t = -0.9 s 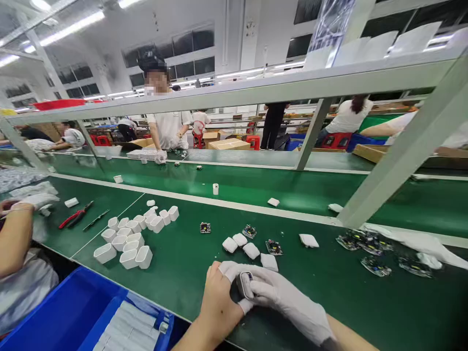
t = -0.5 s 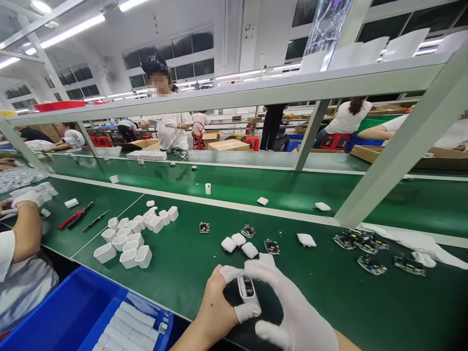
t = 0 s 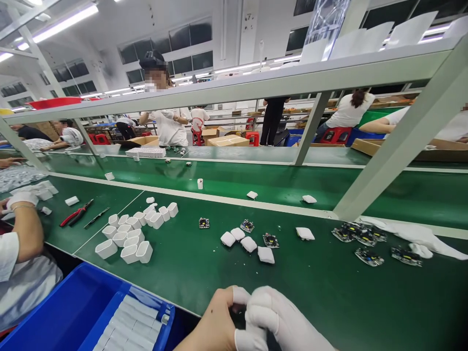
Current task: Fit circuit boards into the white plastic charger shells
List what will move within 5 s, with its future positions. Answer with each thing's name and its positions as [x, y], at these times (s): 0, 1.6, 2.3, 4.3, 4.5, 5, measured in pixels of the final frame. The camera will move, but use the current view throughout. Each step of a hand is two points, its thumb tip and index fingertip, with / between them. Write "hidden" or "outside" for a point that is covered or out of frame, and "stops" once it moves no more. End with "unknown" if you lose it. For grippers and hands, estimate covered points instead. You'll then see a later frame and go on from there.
white charger shell with circuit board inside: [240, 314] [240, 183] [187, 187] stops
white plastic charger shell: [144, 252] [130, 250] [241, 290] stops
circuit board with white pad: [252, 195] hidden [257, 250] [249, 280] stops
left hand: outside/[257, 323] [147, 255]/[153, 247] [248, 301]/[243, 282] [247, 296]/[239, 291] [246, 297]/[240, 291] [247, 301]/[240, 292]

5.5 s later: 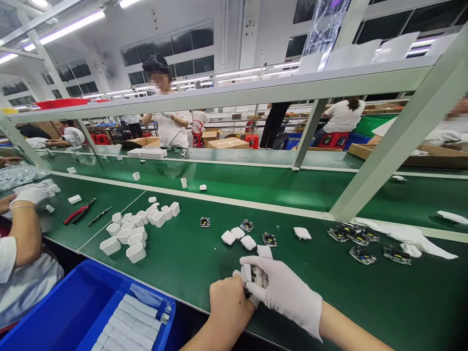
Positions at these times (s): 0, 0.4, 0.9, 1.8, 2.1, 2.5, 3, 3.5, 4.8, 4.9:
white plastic charger shell: [245, 280] [245, 280] [247, 279] [251, 287] [248, 282] [251, 293] [247, 292] [249, 294] [251, 321] [250, 319]
circuit board with white pad: [249, 274] [248, 274] [249, 274] [253, 287] [250, 281] [254, 293] [248, 292] [249, 294] hidden hidden
left hand: [248, 294]/[240, 288] [247, 296]/[240, 289] [248, 296]/[240, 288] [247, 290]/[243, 297] [246, 289]/[242, 301] [248, 295]/[243, 307] [245, 291]/[244, 283] [240, 296]/[252, 281] [238, 326]/[237, 319] [241, 323]/[238, 317]
right hand: [245, 278]/[239, 267] [246, 276]/[239, 271] [246, 277]/[239, 269] [245, 272]/[247, 288] [254, 275]/[247, 272] [270, 312]/[263, 277] [262, 294]/[257, 277] [258, 299]/[253, 284] [258, 317]/[250, 323] [256, 314]/[251, 317]

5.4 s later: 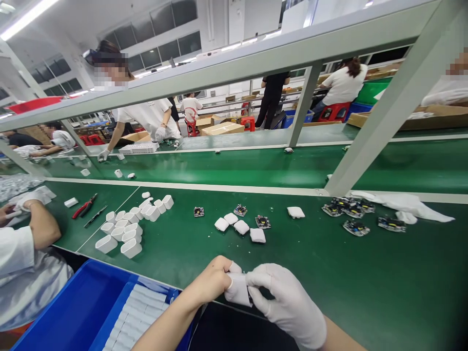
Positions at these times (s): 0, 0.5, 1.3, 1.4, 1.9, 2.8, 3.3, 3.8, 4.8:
white plastic charger shell: [238, 290] [242, 290] [241, 293] [244, 299] [242, 294] [238, 268] [227, 268] [234, 282] [238, 288]
circuit board with white pad: hidden hidden [249, 294] [252, 300] [252, 295] [272, 258] [267, 260] [268, 257] [243, 284]
left hand: [230, 289]/[227, 285] [232, 290]/[229, 287] [238, 311]/[239, 294] [238, 315]/[239, 296] [225, 297]/[226, 283] [239, 281]/[240, 250] [231, 272]/[222, 261] [234, 296]/[231, 272] [244, 307]/[244, 281]
right hand: [253, 281]/[246, 286] [257, 281]/[257, 293] [246, 300]/[246, 304] [247, 301]/[251, 307] [266, 294]/[262, 294] [269, 263]/[259, 244] [276, 267]/[257, 254] [266, 265]/[261, 245] [249, 292]/[238, 265]

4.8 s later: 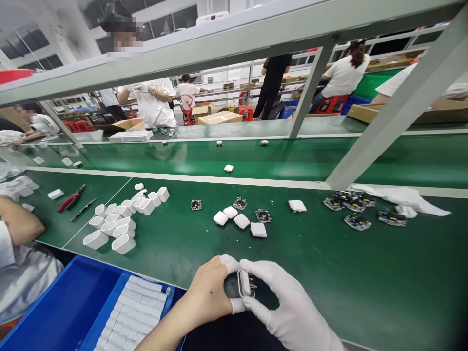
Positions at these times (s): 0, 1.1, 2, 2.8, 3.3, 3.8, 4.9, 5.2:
white plastic charger shell: [240, 285] [238, 283] [242, 283] [250, 339] [251, 347] [247, 295] [251, 298] [256, 302]
left hand: [245, 304]/[245, 277] [241, 297]/[246, 278] [247, 303]/[248, 274] outside/[254, 340] outside/[257, 344] [236, 264]/[251, 287] [259, 318]/[250, 268] [263, 322]/[259, 275]
right hand: [253, 291]/[242, 264] [250, 289]/[233, 261] [248, 279]/[234, 253] [256, 350]/outside [254, 342]/outside [249, 281]/[239, 274] [254, 282]/[260, 305] [263, 291]/[248, 306]

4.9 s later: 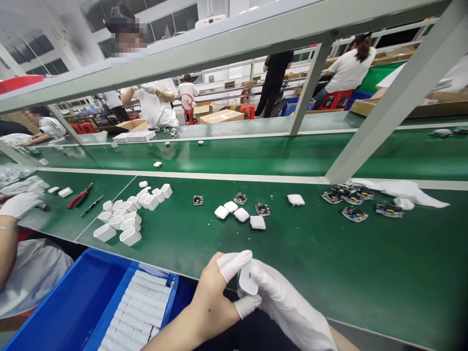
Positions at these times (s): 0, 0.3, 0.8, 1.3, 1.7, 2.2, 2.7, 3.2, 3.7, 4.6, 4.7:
white plastic charger shell: [249, 279] [254, 281] [246, 271] [251, 274] [246, 280] [246, 274] [250, 276] [266, 309] [271, 312] [240, 177] [243, 160]
left hand: [256, 298]/[248, 254] [260, 301]/[256, 258] [246, 280]/[239, 251] [252, 290]/[248, 271] [249, 299]/[244, 283] [248, 279]/[255, 266] [249, 279]/[253, 280] [249, 322]/[251, 313] [250, 327]/[244, 335] [201, 237]/[197, 222] [189, 230]/[186, 217]
right hand: [250, 263]/[257, 285] [257, 269]/[245, 285] [254, 281]/[248, 256] [248, 279]/[249, 270] [240, 293]/[251, 284] [253, 275]/[247, 251] [250, 274]/[242, 260] [270, 300]/[265, 289] [268, 303]/[270, 284] [245, 188]/[248, 191] [245, 173]/[249, 176]

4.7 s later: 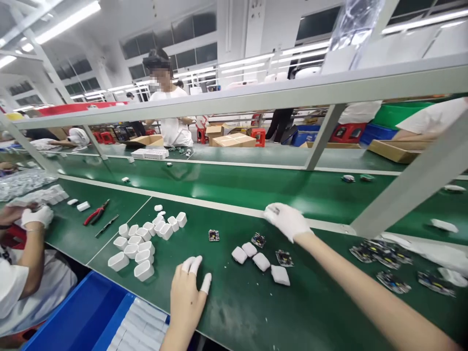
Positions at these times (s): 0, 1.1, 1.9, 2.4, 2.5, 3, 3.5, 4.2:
white plastic charger shell: [271, 214] [253, 203] stops
white plastic charger shell: [181, 219] [215, 268] [225, 279] stops
circuit board with white pad: [214, 235] [212, 235] [266, 317] [280, 335] [280, 335] outside outside outside
left hand: [204, 274]/[201, 257] [209, 277]/[215, 268] [277, 345]/[261, 291] outside/[273, 303] outside/[273, 305] outside/[285, 336] outside outside
right hand: [264, 214]/[268, 217] [208, 234]/[207, 227] [281, 305]/[266, 327] [301, 338]/[270, 329] [302, 332]/[274, 330] outside/[265, 342] outside outside

